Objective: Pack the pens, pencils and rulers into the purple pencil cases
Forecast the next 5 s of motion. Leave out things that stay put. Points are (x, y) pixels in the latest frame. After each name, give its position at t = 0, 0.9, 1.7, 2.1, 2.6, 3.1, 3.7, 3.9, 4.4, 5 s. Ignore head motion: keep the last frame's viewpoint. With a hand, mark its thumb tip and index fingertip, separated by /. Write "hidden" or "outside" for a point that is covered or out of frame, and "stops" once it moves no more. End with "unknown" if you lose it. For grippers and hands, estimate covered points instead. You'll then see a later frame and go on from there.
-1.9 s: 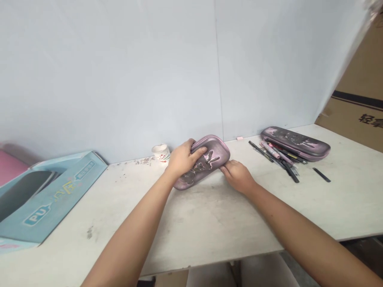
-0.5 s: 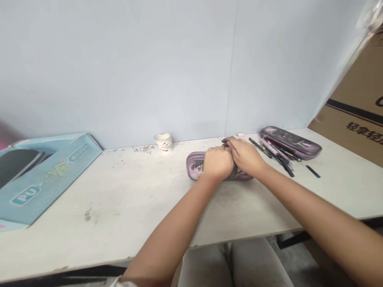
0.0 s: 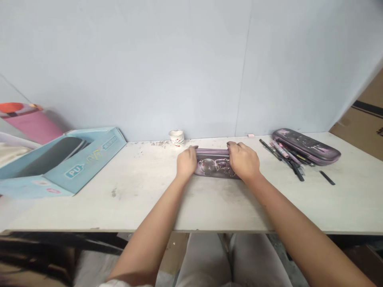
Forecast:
purple pencil case: (215, 163) (274, 151) (225, 136) (158, 155) (143, 167) (139, 164) stops
purple pencil case with pink lining: (306, 146) (306, 146) (306, 146) (306, 146) (306, 146) (293, 140) (287, 142) (283, 142) (253, 147) (233, 147)
pile of pens, pencils and rulers: (287, 157) (287, 157) (287, 157) (287, 157) (287, 157) (287, 157) (287, 147) (282, 146) (245, 155) (222, 160)
thick pale pink marker: (280, 149) (280, 149) (280, 149) (280, 149) (280, 149) (280, 149) (276, 140) (271, 140) hidden hidden
left hand: (195, 153)/(199, 153) (287, 101)/(283, 111) (218, 156)/(210, 143) (140, 166)/(139, 156) (158, 165)/(156, 155) (284, 162)/(277, 149) (303, 157)/(291, 142) (297, 157)/(286, 143) (254, 165)/(248, 149) (230, 169)/(226, 150)
right hand: (230, 149)/(229, 146) (309, 121)/(296, 113) (234, 147)/(240, 133) (152, 166)/(160, 156) (169, 167)/(170, 160) (315, 133)/(310, 132) (311, 137)/(306, 134) (306, 140)/(303, 136) (265, 150)/(269, 144) (232, 161)/(246, 143)

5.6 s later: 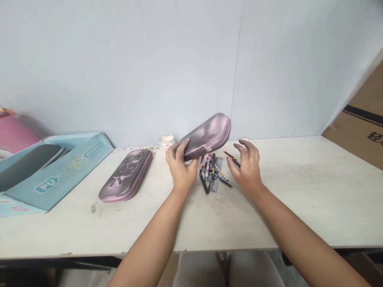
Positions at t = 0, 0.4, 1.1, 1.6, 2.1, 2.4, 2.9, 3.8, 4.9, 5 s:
purple pencil case with pink lining: (202, 138) (201, 146) (205, 147) (201, 146) (210, 150) (220, 152) (201, 141) (203, 146) (273, 148) (286, 147)
left hand: (197, 155)/(189, 142) (197, 160)/(197, 145) (203, 159)/(206, 146) (198, 157)/(203, 144) (201, 160)/(204, 147) (207, 162)/(205, 149) (202, 151)/(198, 147) (202, 153)/(203, 154) (242, 137)/(246, 140) (256, 138)/(259, 141)
right hand: (230, 160)/(233, 146) (224, 163)/(232, 158) (231, 159)/(232, 158) (229, 158)/(228, 156) (247, 151)/(246, 153) (241, 154)/(238, 154) (237, 155)/(237, 158) (242, 149)/(235, 149) (311, 144)/(305, 146) (327, 146)/(321, 147)

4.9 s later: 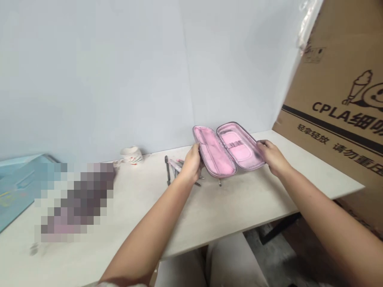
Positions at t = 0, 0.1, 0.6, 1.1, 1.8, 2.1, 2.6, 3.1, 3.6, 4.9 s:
purple pencil case with pink lining: (230, 149) (240, 147) (255, 156) (258, 159) (260, 162) stops
thick pale pink marker: (175, 165) (175, 165) (175, 165) (175, 165) (170, 171) (173, 168) (157, 172) (175, 175) (162, 176) (174, 174)
left hand: (200, 144)/(204, 146) (213, 142)/(215, 145) (235, 152)/(234, 149) (234, 168)/(234, 159) (160, 172)/(166, 167) (167, 175)/(175, 165) (163, 167)/(164, 163) (177, 168)/(179, 181) (159, 163)/(169, 168) (177, 175)/(178, 169)
right hand: (256, 142)/(254, 144) (268, 142)/(266, 143) (281, 150)/(279, 151) (258, 160)/(254, 158) (175, 174)/(177, 168) (169, 169)/(172, 167) (178, 178)/(169, 170) (176, 168)/(171, 166) (196, 157)/(198, 153) (189, 167)/(185, 167)

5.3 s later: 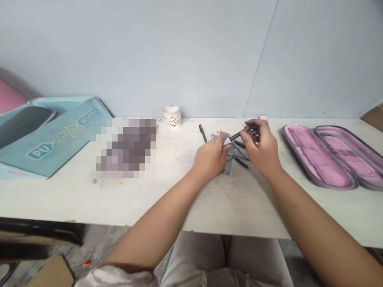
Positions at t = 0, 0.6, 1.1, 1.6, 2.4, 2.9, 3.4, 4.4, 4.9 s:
thick pale pink marker: (225, 143) (222, 141) (216, 140) (211, 138) (226, 142) (226, 142) (224, 138) (194, 144) (232, 127)
right hand: (242, 133)/(243, 125) (241, 134)/(230, 135) (255, 135)/(250, 133) (248, 137)/(245, 133) (236, 137)/(235, 132) (235, 137)/(234, 133) (241, 134)/(225, 130) (224, 145)/(209, 155) (245, 138)/(242, 140)

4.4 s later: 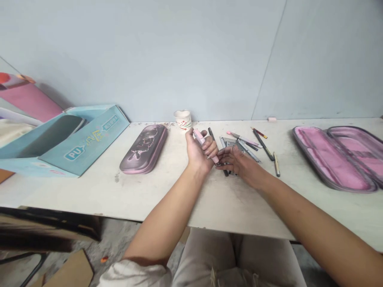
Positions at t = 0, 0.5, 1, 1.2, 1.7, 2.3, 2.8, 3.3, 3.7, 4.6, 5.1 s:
purple pencil case with pink lining: (342, 158) (342, 158) (337, 145) (339, 143) (340, 154) stops
thick pale pink marker: (205, 146) (240, 130) (378, 131) (374, 143) (364, 154) stops
thick black pen: (225, 168) (225, 168) (225, 168) (225, 168) (225, 168) (247, 160) (272, 151) (381, 158) (378, 161) (371, 167) (371, 167)
slim pen with pink tip: (237, 137) (237, 137) (237, 137) (237, 137) (237, 137) (237, 137) (237, 137) (237, 137) (237, 137) (236, 134) (236, 129)
left hand: (194, 128)/(205, 136) (224, 110)/(237, 119) outside/(368, 145) outside/(361, 154) (306, 155)/(299, 149) (224, 149)/(218, 157) (264, 144)/(262, 146) (374, 164)/(363, 155) (345, 160)/(340, 158) (226, 146)/(230, 145) (245, 134)/(251, 135)
right hand: (234, 146)/(220, 156) (254, 139)/(251, 141) (377, 146)/(381, 148) outside (311, 149)/(313, 146) (224, 164)/(227, 158) (277, 160)/(276, 157) (378, 163)/(382, 164) (354, 156)/(356, 158) (242, 135)/(240, 131) (246, 141)/(247, 136)

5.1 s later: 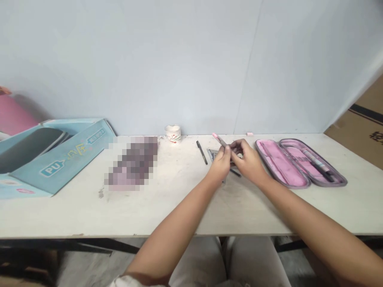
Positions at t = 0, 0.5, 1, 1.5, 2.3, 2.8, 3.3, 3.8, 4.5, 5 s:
slim pen with pink tip: (222, 142) (251, 133) (224, 150) (231, 149) (237, 157) (235, 155) (238, 153) (239, 153) (235, 158) (225, 150)
left hand: (229, 146)/(235, 146) (238, 151)/(241, 158) (219, 143)/(217, 142) (224, 148)/(221, 148) (220, 147)/(213, 152) (226, 151)/(225, 149) (236, 157)/(235, 157) (241, 161)/(241, 161) (236, 161)/(239, 156) (228, 155)/(230, 149)
right hand: (230, 151)/(231, 148) (251, 136)/(256, 126) (232, 158)/(235, 169) (243, 149)/(241, 150) (240, 158)/(242, 158) (238, 159)/(239, 159) (242, 152)/(241, 149) (242, 150)/(245, 149) (234, 162)/(235, 144) (243, 154)/(244, 144)

